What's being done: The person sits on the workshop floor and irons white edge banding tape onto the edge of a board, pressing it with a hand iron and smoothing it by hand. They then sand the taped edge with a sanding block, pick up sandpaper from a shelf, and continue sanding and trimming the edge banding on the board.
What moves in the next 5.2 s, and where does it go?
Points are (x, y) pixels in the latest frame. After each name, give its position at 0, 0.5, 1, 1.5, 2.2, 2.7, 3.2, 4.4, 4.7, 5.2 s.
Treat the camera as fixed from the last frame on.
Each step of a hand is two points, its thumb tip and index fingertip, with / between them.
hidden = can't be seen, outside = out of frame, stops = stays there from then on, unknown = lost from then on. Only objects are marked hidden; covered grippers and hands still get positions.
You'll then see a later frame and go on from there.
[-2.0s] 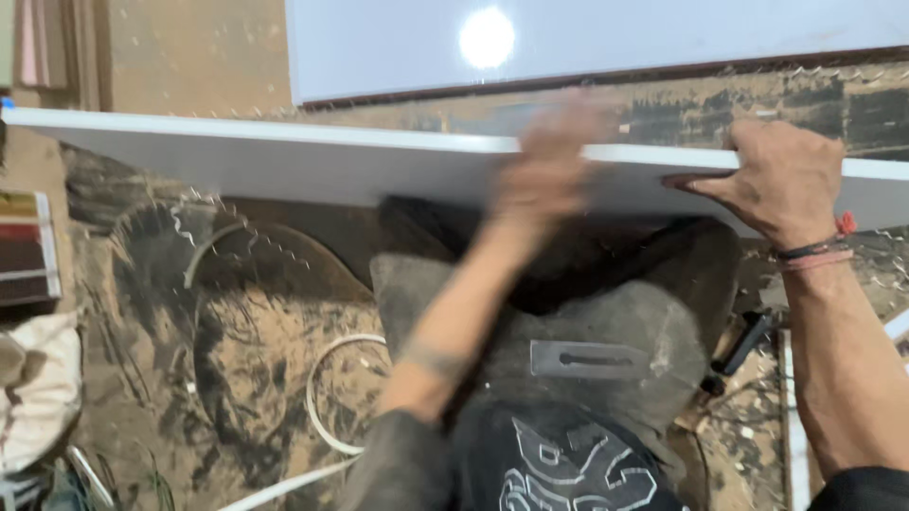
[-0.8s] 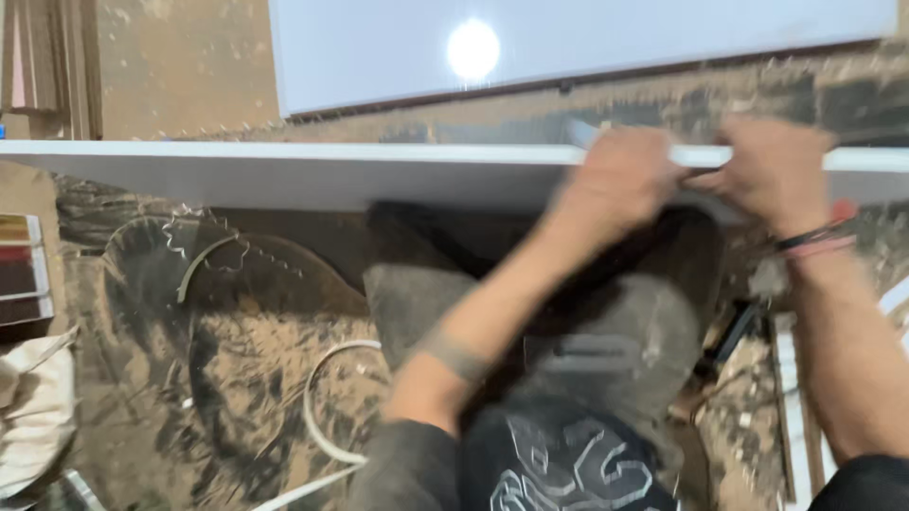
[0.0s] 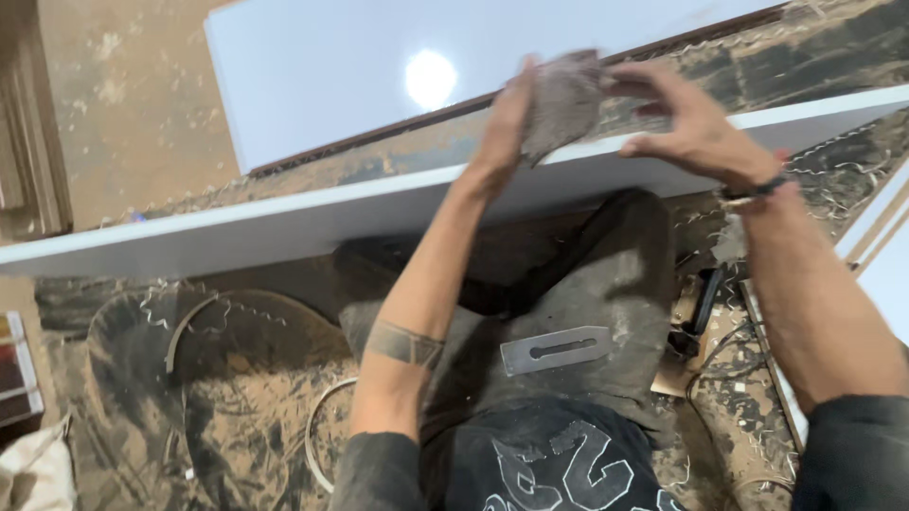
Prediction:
worn dusty sandpaper piece: (564, 102) (796, 65) (778, 112) (777, 109) hidden hidden hidden hidden hidden hidden
left hand: (528, 64)/(566, 75) (488, 194)/(453, 181) (483, 202)/(440, 190) (470, 202)/(423, 189) (469, 206)/(421, 196) (468, 209)/(420, 196) (463, 202)/(424, 187) (456, 195)/(423, 181) (460, 194)/(424, 179) (463, 203)/(426, 187)
right hand: (618, 154)/(613, 75) (767, 107)/(783, 87) (772, 137)/(760, 112) (741, 148)/(731, 137) (774, 159)/(760, 107) (795, 136)/(790, 124) (739, 111)/(769, 68) (709, 101)/(761, 52) (660, 134)/(674, 94) (600, 178)/(597, 168)

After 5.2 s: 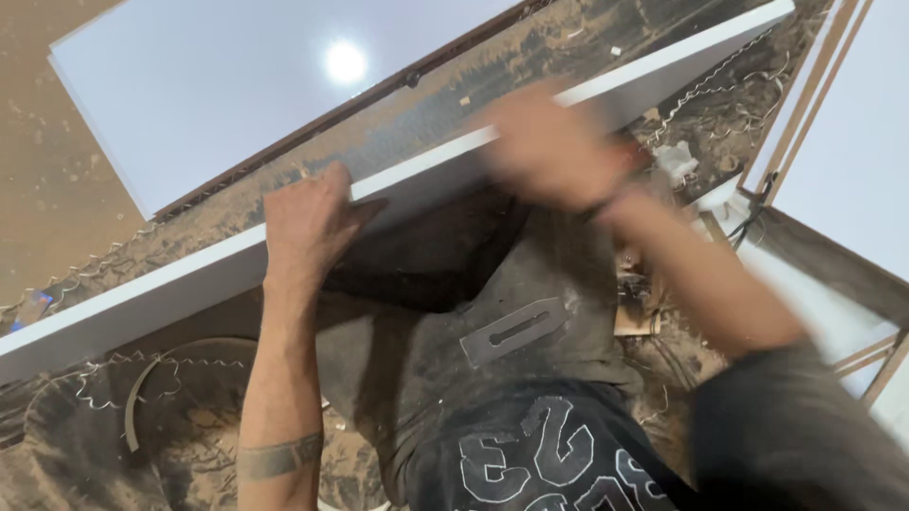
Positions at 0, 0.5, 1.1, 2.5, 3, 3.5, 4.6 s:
long white laminated board: (384, 196) (414, 191) (390, 214) (401, 279) (459, 256) (539, 213) (775, 90)
left hand: (382, 203)/(337, 196) (410, 191)/(402, 166) (268, 269)/(256, 245) (81, 463)/(68, 466) (140, 427)/(120, 433) (283, 372)/(265, 363) (617, 312)/(601, 284)
right hand: (515, 145)/(511, 135) (711, 116)/(705, 125) (537, 165)/(531, 112) (704, 223)/(709, 202) (716, 193)/(723, 183) (787, 212)/(780, 211) (769, 245)/(729, 225)

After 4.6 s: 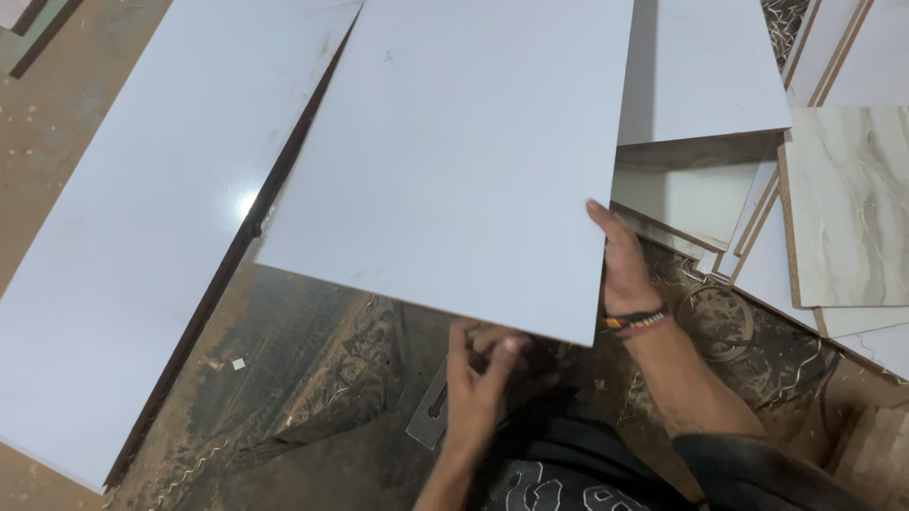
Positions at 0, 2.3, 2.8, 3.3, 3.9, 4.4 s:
long white laminated board: (476, 106) (655, 47) (606, 81) stops
right hand: (589, 200)/(557, 198) (604, 120)/(632, 123) (594, 136)/(639, 101) (568, 136)/(584, 104) (348, 219)/(335, 208) outside

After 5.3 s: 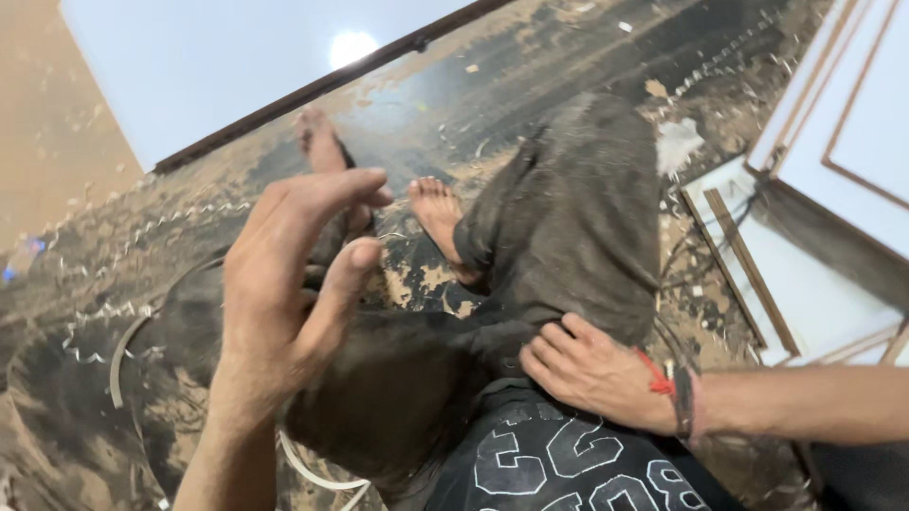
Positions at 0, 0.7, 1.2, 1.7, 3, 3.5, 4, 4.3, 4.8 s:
left hand: (381, 232)/(372, 170) (423, 207)/(424, 156) outside outside unknown
right hand: (556, 375)/(537, 345) (680, 146)/(672, 145) (384, 15)/outside unknown

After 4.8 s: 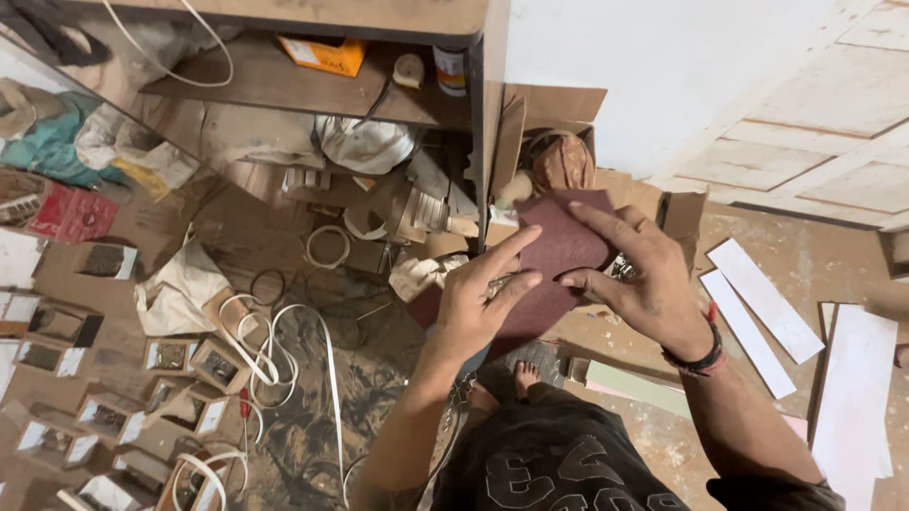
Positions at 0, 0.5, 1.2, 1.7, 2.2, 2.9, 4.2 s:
long curled maroon sandpaper strip: (547, 270) (509, 250) (522, 295) (491, 304) (508, 357) (408, 348) (517, 123)
folded maroon sandpaper piece: hidden hidden hidden hidden hidden (767, 413) (522, 277)
left hand: (540, 280)/(532, 230) (508, 284)/(496, 241) (517, 276)/(507, 250) (522, 307)/(507, 289) (526, 336)/(514, 328) (382, 247)/(394, 254) (498, 274)/(507, 253)
right hand: (564, 287)/(576, 205) (539, 284)/(545, 239) (554, 270)/(559, 264) (544, 283)/(540, 271) (529, 347)/(523, 333) (682, 346)/(669, 335) (519, 248)/(507, 238)

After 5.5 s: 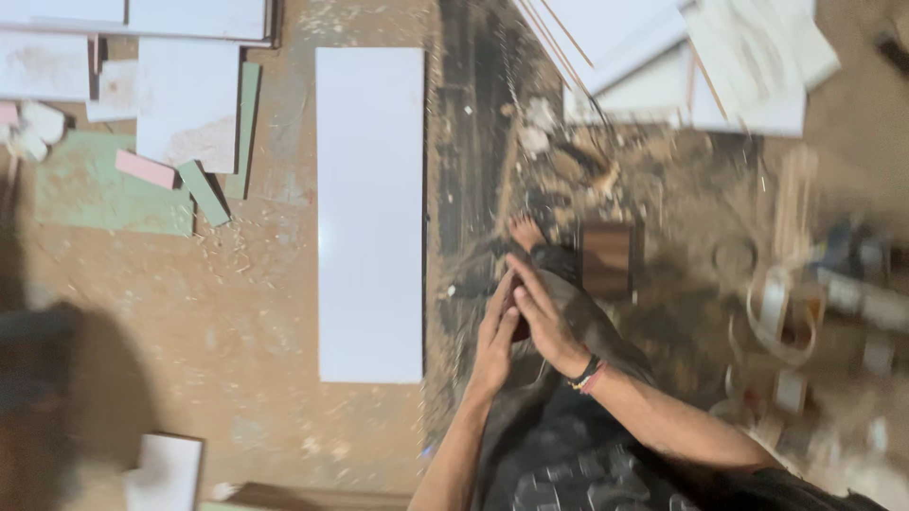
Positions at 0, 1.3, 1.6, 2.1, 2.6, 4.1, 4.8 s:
worn dusty sandpaper piece: (534, 139) (564, 198) (588, 17) hidden hidden hidden hidden
folded maroon sandpaper piece: (518, 312) (455, 292) (475, 283) (498, 262) (497, 262) (487, 282) (510, 257)
left hand: (513, 311)/(510, 275) (451, 294)/(437, 279) (471, 285)/(459, 267) (494, 267)/(481, 247) (496, 267)/(484, 247) (489, 291)/(463, 289) (512, 267)/(495, 261)
right hand: (520, 291)/(510, 261) (545, 198)/(544, 195) (593, 91)/(592, 84) (531, 176)/(520, 175) (540, 191)/(532, 196) (583, 309)/(579, 300) (555, 313)/(547, 306)

